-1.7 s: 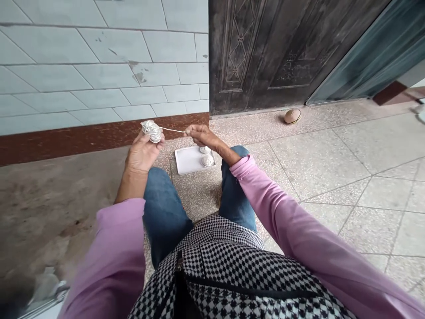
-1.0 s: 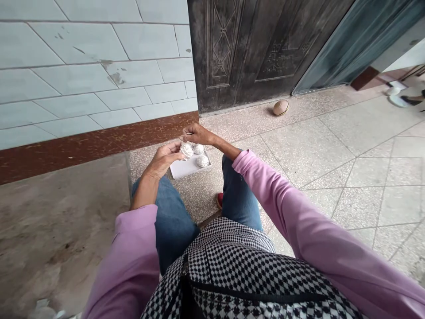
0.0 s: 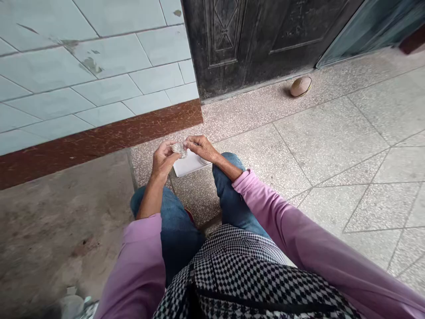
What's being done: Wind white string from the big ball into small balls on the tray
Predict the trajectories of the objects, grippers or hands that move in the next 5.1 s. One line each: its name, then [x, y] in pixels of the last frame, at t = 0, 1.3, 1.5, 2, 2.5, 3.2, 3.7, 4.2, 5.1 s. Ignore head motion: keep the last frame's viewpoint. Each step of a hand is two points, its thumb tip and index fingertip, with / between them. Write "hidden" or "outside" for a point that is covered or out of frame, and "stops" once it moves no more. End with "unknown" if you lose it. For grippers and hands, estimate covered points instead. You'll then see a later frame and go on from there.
large white string ball: [179, 150] [187, 153] [179, 148] [187, 153] [175, 150] [173, 149] [175, 149] [180, 154] [173, 149]
left hand: [185, 152]/[176, 143] [187, 156]/[185, 150] [178, 151]/[174, 144] [189, 158]/[185, 153] [180, 152]/[169, 148] [178, 150]/[167, 144] [176, 154]/[170, 142] [187, 159]/[180, 149] [180, 148]/[169, 144]
right hand: [176, 142]/[186, 151] [179, 133]/[188, 144] [176, 142]/[187, 150] [175, 136]/[190, 146] [175, 154]/[184, 160] [174, 157]/[185, 163] [176, 140]/[188, 150] [171, 148]/[187, 155] [173, 161]/[182, 165]

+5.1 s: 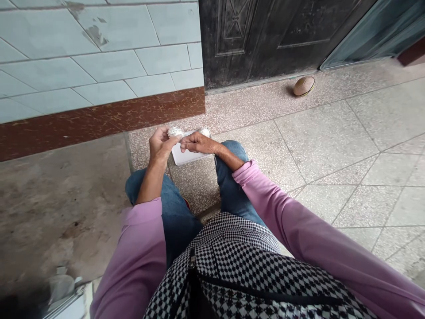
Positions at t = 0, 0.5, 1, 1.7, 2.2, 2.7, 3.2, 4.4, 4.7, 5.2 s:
large white string ball: [175, 135] [179, 135] [179, 138] [172, 135] [178, 135] [175, 135] [173, 135] [174, 137] [186, 148] [190, 146]
left hand: [182, 134]/[172, 130] [181, 138]/[172, 131] [186, 142]/[173, 135] [179, 136]/[167, 129] [182, 140]/[173, 131] unknown
right hand: [175, 147]/[183, 152] [180, 128]/[190, 136] [181, 131]/[187, 139] [175, 145]/[183, 150] [180, 132]/[189, 139] [181, 128]/[190, 140] [179, 147]/[186, 152] [177, 146]/[186, 152] [169, 139]/[190, 144] [176, 134]/[193, 136]

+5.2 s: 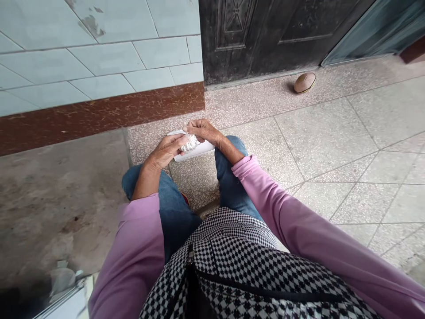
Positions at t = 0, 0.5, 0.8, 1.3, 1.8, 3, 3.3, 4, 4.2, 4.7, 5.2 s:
large white string ball: [189, 142] [166, 126] [174, 131] [176, 130] [185, 140] [184, 135] [174, 129] [177, 130] [177, 129] [175, 130] [177, 126]
left hand: [190, 138]/[186, 142] [170, 126]/[158, 125] [184, 131]/[166, 129] [180, 134]/[171, 127] [189, 144]/[182, 135] [186, 142]/[179, 131] [179, 131]/[171, 128] [179, 132]/[170, 127] [180, 132]/[170, 125] [176, 125]/[170, 130] [177, 124]/[171, 128]
right hand: [175, 129]/[192, 131] [177, 142]/[183, 147] [171, 137]/[183, 145] [181, 132]/[189, 139] [174, 124]/[188, 134] [174, 118]/[191, 129] [181, 140]/[185, 146] [177, 133]/[180, 133] [170, 132]/[179, 131] [165, 126]/[183, 131] [166, 117]/[182, 130]

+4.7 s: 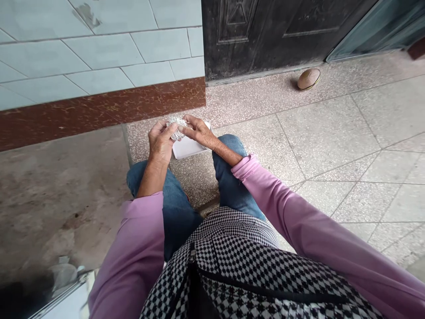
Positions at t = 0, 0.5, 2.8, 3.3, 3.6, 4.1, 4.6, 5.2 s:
large white string ball: [176, 128] [178, 123] [189, 136] [174, 131] [188, 139] [174, 131] [185, 134] [174, 130]
left hand: [177, 122]/[171, 127] [178, 121]/[172, 126] [188, 132]/[186, 135] [181, 132]/[170, 132] [191, 138]/[184, 139] [182, 127]/[171, 131] [185, 131]/[182, 134] [183, 128]/[172, 132]
right hand: [166, 123]/[184, 128] [167, 114]/[183, 128] [180, 111]/[194, 124] [177, 140]/[186, 146] [176, 112]/[191, 126] [175, 143]/[186, 148] [177, 111]/[194, 126] [168, 132]/[183, 142]

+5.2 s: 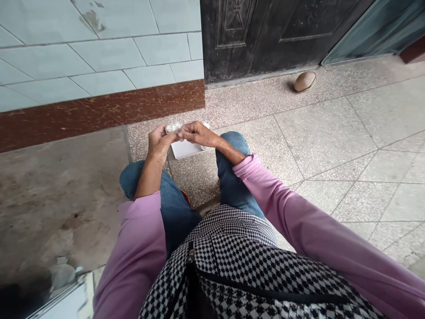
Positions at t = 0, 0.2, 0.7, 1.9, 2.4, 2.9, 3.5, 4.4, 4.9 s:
large white string ball: [173, 129] [187, 136] [149, 117] [139, 124] [171, 131] [172, 131] [173, 131] [175, 132] [184, 139]
left hand: [182, 127]/[172, 131] [188, 136]/[184, 136] [146, 112]/[145, 118] [137, 118]/[134, 125] [173, 128]/[166, 128] unknown
right hand: [167, 131]/[182, 140] [173, 110]/[190, 124] [167, 131]/[181, 137] [200, 119]/[202, 119] [186, 127]/[182, 124] [168, 132]/[182, 141] [179, 134]/[186, 142] [177, 131]/[186, 139] [172, 125]/[189, 134]

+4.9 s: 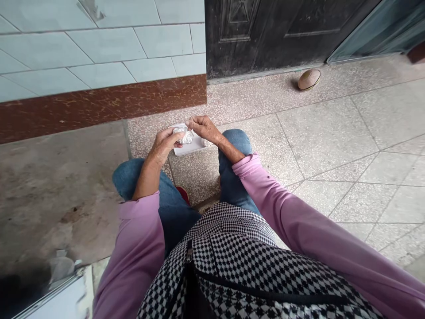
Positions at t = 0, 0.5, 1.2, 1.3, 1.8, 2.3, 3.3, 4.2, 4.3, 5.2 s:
large white string ball: [185, 136] [163, 121] [83, 125] [64, 126] [159, 113] [174, 124] [167, 122] [169, 118] [169, 118] [172, 119]
left hand: [185, 131]/[181, 134] [162, 123]/[159, 120] unknown
right hand: [172, 120]/[190, 130] [168, 118]/[188, 129] [226, 98]/[231, 102] [227, 107]/[227, 108] [162, 122]/[164, 120] [166, 109]/[181, 120] [166, 125]/[179, 136] [176, 119]/[180, 124] [173, 123]/[178, 127] [162, 120]/[180, 125]

